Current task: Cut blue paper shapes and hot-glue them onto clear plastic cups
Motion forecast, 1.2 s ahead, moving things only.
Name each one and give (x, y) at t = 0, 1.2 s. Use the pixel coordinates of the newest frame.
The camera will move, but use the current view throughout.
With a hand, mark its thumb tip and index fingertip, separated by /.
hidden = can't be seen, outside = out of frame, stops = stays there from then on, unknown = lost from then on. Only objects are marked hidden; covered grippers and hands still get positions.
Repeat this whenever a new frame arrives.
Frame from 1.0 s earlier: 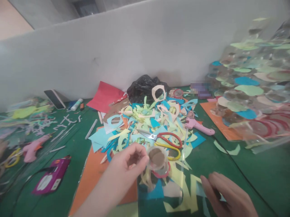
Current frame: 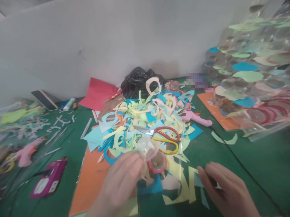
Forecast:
clear tape roll: (147, 148) (115, 97)
left hand: (136, 165)/(144, 165) (108, 149)/(112, 147)
right hand: (199, 170)/(212, 189) (164, 164)/(162, 170)

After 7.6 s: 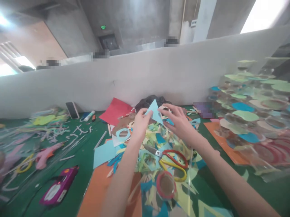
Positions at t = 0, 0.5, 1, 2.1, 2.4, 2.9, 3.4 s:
light blue paper piece: (155, 112) (156, 116) (159, 117) (157, 122) (156, 119) (150, 118) (148, 114)
scissors with red and yellow handles: (167, 160) (167, 160) (167, 160) (167, 160) (167, 160) (167, 160) (163, 155)
left hand: (154, 111)/(152, 112) (157, 118)/(157, 117) (157, 119)/(157, 119) (156, 127)/(153, 132) (157, 126)/(153, 131) (152, 124)/(148, 126) (149, 122)/(146, 120)
right hand: (164, 119)/(158, 110) (162, 120)/(158, 122) (160, 119)/(161, 123) (156, 121)/(156, 123) (152, 126)/(157, 130) (159, 121)/(160, 130) (172, 163)/(170, 157)

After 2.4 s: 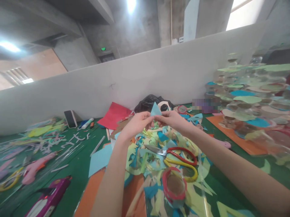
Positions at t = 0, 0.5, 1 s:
light blue paper piece: (155, 110) (149, 111) (146, 106)
scissors with red and yellow handles: (173, 159) (173, 159) (168, 154)
left hand: (157, 117)/(153, 124) (151, 117)/(147, 120) (147, 113)/(145, 113)
right hand: (152, 118)/(157, 123) (158, 114)/(160, 123) (180, 163)/(176, 157)

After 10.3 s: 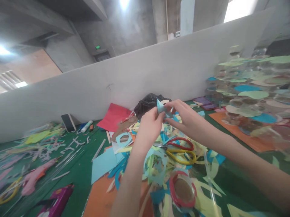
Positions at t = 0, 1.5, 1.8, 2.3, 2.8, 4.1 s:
clear plastic cup with red rim: (183, 190) (183, 190) (182, 191) (172, 183) (184, 199) (189, 176)
light blue paper piece: (161, 107) (143, 104) stops
left hand: (164, 113)/(169, 113) (142, 104)/(142, 105) (144, 104)/(146, 105) stops
right hand: (166, 117)/(164, 110) (167, 161)/(176, 159) (165, 171)/(176, 177) (166, 159)/(177, 170) (168, 177)/(180, 184) (192, 140)/(200, 146)

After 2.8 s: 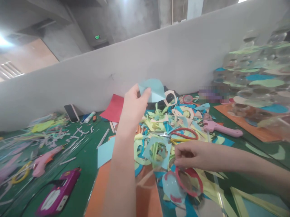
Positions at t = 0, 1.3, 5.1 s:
clear plastic cup with red rim: (188, 181) (193, 162) (193, 162)
pink hot glue gun: (220, 128) (220, 128) (253, 151)
right hand: (173, 161)/(185, 168) (198, 128)/(205, 135) (245, 160)/(215, 150)

